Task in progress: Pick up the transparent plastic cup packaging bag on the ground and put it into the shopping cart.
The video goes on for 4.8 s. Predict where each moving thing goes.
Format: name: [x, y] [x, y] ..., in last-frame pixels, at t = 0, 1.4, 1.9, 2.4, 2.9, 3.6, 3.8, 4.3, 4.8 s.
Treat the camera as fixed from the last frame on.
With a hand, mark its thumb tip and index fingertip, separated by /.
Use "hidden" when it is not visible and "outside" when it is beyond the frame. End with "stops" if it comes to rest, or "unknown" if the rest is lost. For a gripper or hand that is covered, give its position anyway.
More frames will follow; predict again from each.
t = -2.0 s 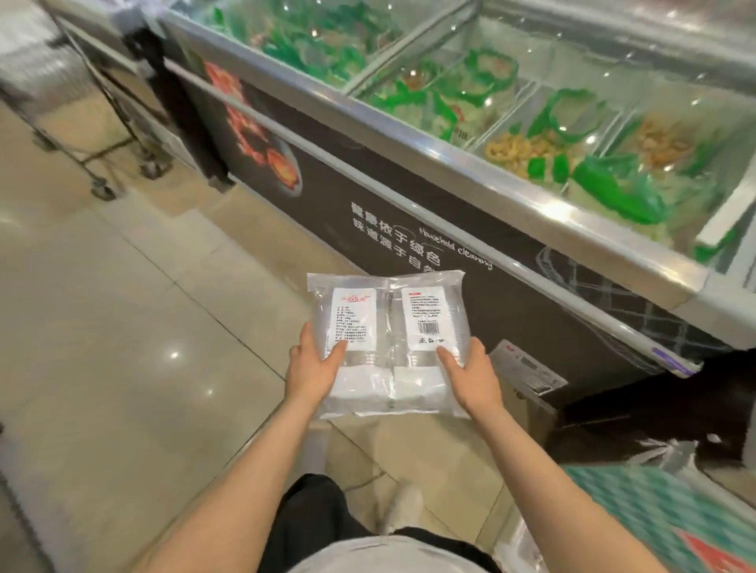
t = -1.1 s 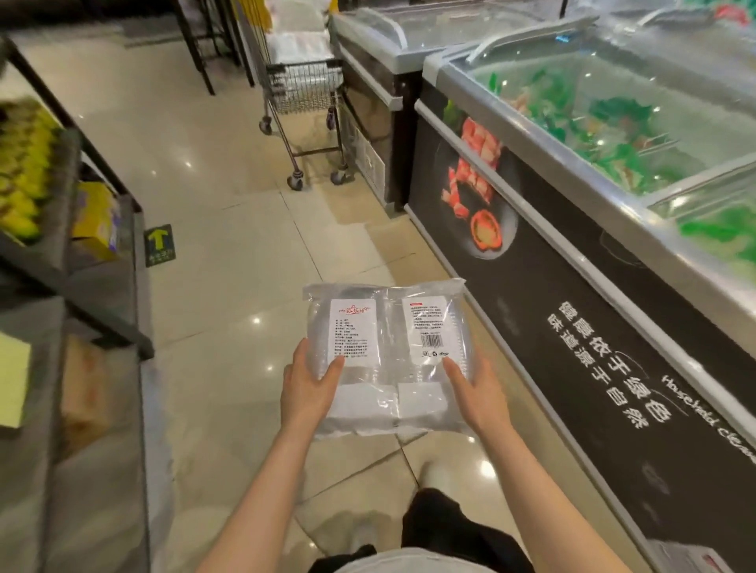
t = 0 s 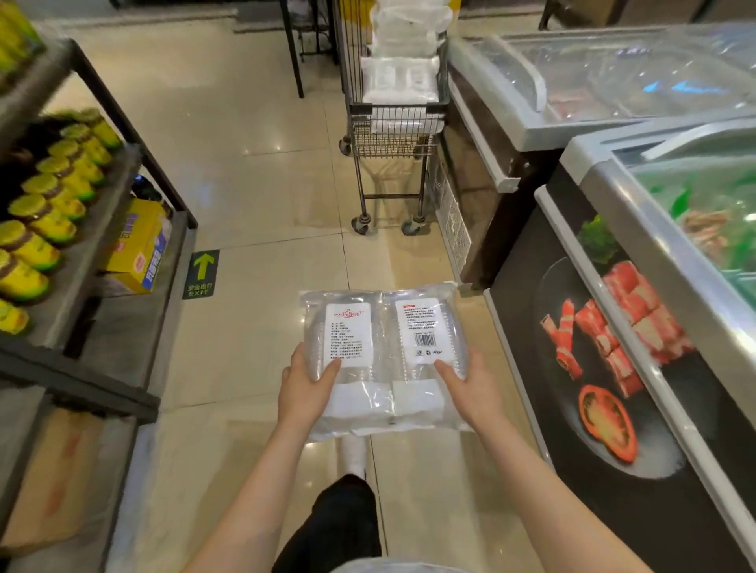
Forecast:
transparent bag of plastic cups: [383, 359] [408, 100] [400, 54] [404, 62] [401, 56] hidden hidden hidden hidden
left hand: [338, 356]/[304, 341] [382, 93]/[361, 92] [376, 49]/[357, 49] [385, 55]/[366, 58] [343, 54]/[323, 53] [211, 137]/[186, 161] [193, 180]/[170, 213] [158, 313]/[145, 355] [59, 432]/[58, 507]
right hand: [437, 362]/[460, 354] [438, 97]/[455, 102] [424, 47]/[441, 60] [427, 61]/[438, 61] [379, 45]/[382, 37] [241, 121]/[224, 117] [206, 158]/[179, 154] [112, 273]/[73, 293] [0, 411]/outside

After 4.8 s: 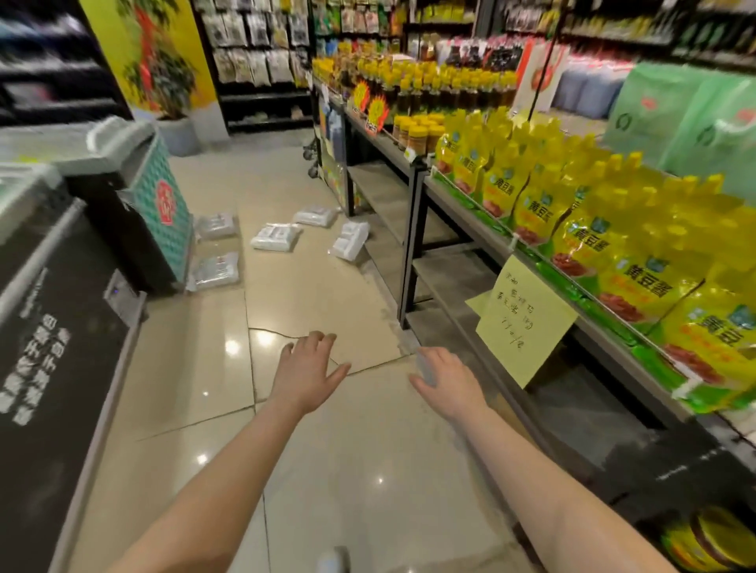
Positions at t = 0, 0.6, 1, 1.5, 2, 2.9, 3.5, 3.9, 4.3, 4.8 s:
transparent bag of plastic cups: [350, 240] [350, 240] [350, 240] [350, 240] [350, 240] [350, 240] [350, 240] [348, 240] [342, 229] [318, 179]
left hand: [349, 361]/[331, 337] [298, 252]/[289, 244] [297, 222]/[288, 224] [297, 186]/[288, 192] [275, 158]/[270, 164] [298, 150]/[294, 156] [326, 186]/[327, 193] [342, 230]/[339, 227] [340, 216]/[337, 219] [318, 163]/[318, 168]
right hand: [412, 372]/[420, 345] [348, 257]/[357, 242] [343, 224]/[350, 214] [335, 195]/[339, 189] [315, 170]/[321, 165] [331, 168]/[337, 168] [346, 203]/[358, 206] [354, 233]/[366, 232] [348, 218]/[360, 222] [327, 167]/[340, 173]

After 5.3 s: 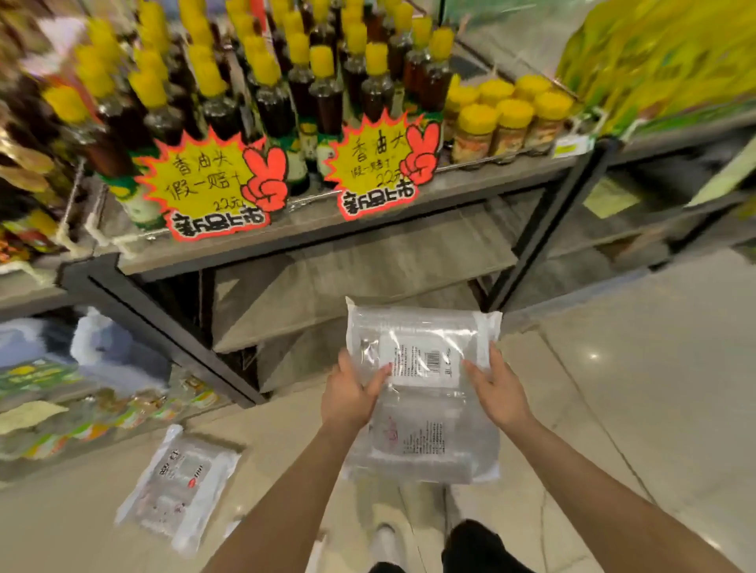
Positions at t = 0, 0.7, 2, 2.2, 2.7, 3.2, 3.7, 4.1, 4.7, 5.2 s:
transparent bag of plastic cups: [422, 393] [699, 488] outside outside outside outside outside outside outside outside
left hand: [391, 362]/[349, 354] [684, 418]/[626, 376] outside outside outside outside outside outside outside outside
right hand: [467, 360]/[486, 338] outside outside outside outside outside outside outside outside outside

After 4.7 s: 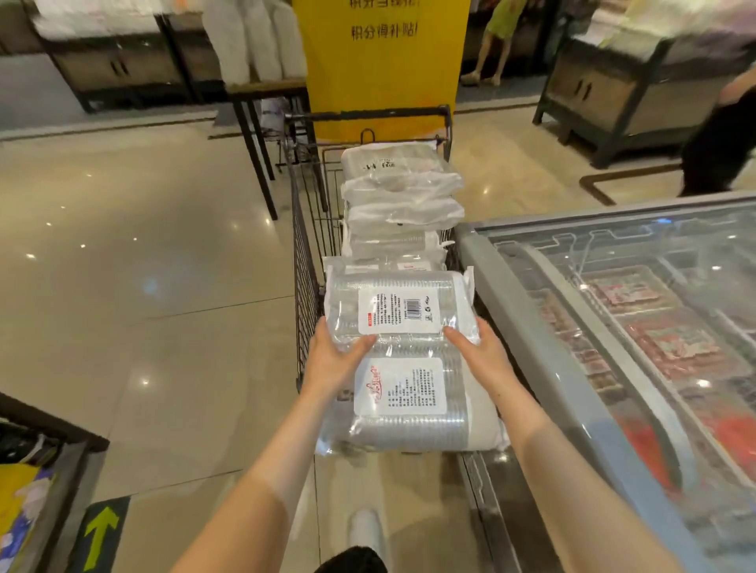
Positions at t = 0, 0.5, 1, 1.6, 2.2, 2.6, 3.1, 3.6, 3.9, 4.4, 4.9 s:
transparent bag of plastic cups: [405, 354] [389, 263] [398, 264] [389, 275] [389, 275] hidden hidden hidden hidden hidden hidden
left hand: [381, 334]/[334, 313] [378, 261]/[337, 236] [374, 244]/[356, 238] [297, 202]/[277, 194] outside unknown
right hand: [445, 328]/[452, 314] [419, 254]/[443, 226] [419, 249]/[428, 235] [339, 198]/[337, 180] [14, 398]/outside outside unknown

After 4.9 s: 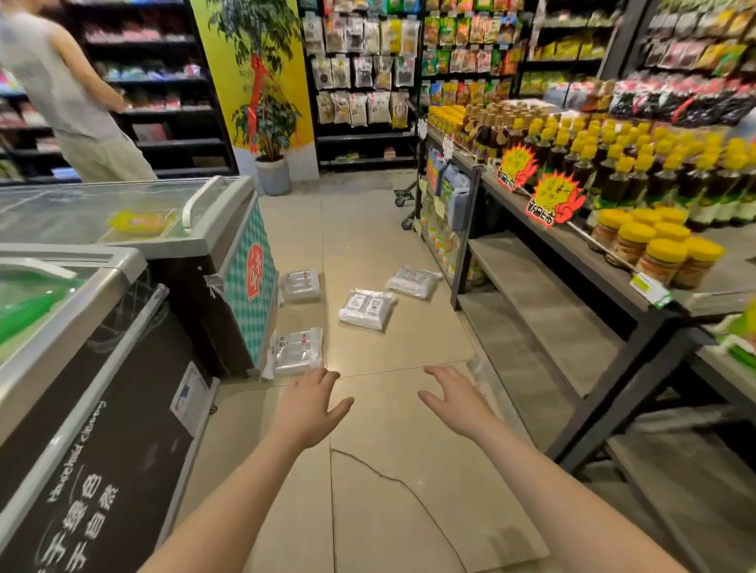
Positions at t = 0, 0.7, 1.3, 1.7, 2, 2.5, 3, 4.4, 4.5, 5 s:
transparent bag of plastic cups: [294, 352] [294, 352] [294, 352] [294, 352] [294, 352] [296, 349] [294, 274] [164, 399] [151, 445] outside
left hand: [353, 397]/[339, 374] [275, 305]/[268, 298] [282, 272]/[273, 278] [281, 296]/[276, 297] [284, 331]/[277, 332] [291, 342]/[274, 346] [287, 264]/[269, 270] [150, 400]/[123, 455] [136, 448]/[104, 524] outside
right hand: [421, 390]/[427, 367] [340, 303]/[347, 295] [326, 275]/[331, 273] [316, 295]/[322, 293] [314, 324]/[320, 322] [307, 344]/[315, 340] [309, 271]/[319, 266] [155, 351]/[132, 350] [134, 389]/[104, 393] outside

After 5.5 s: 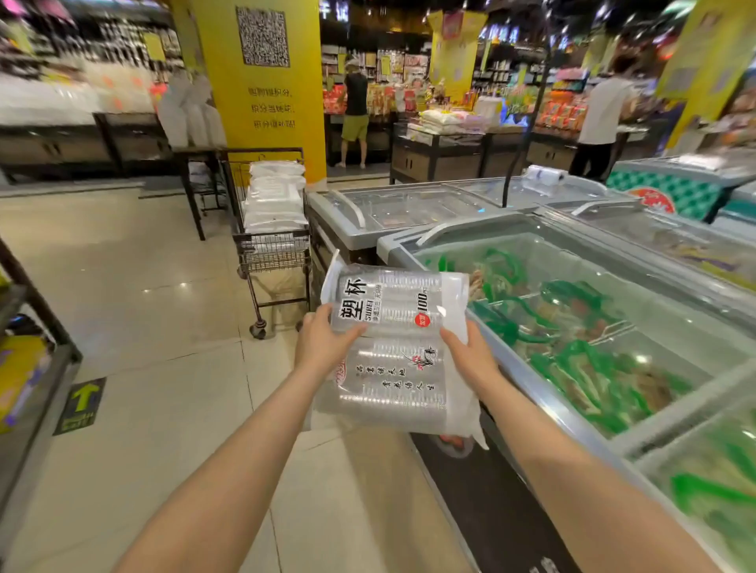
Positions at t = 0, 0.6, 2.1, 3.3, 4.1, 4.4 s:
transparent bag of plastic cups: [396, 348] [283, 264] [261, 176] [266, 169] [255, 163] [255, 163]
left hand: [368, 320]/[335, 305] [270, 255]/[250, 246] [256, 179]/[243, 177] [262, 176]/[255, 175] [316, 165]/[326, 161] [327, 172]/[340, 168]
right hand: [443, 327]/[450, 314] [324, 254]/[335, 253] [286, 179]/[293, 180] [286, 176]/[292, 174] [327, 177]/[341, 172] [328, 188]/[344, 182]

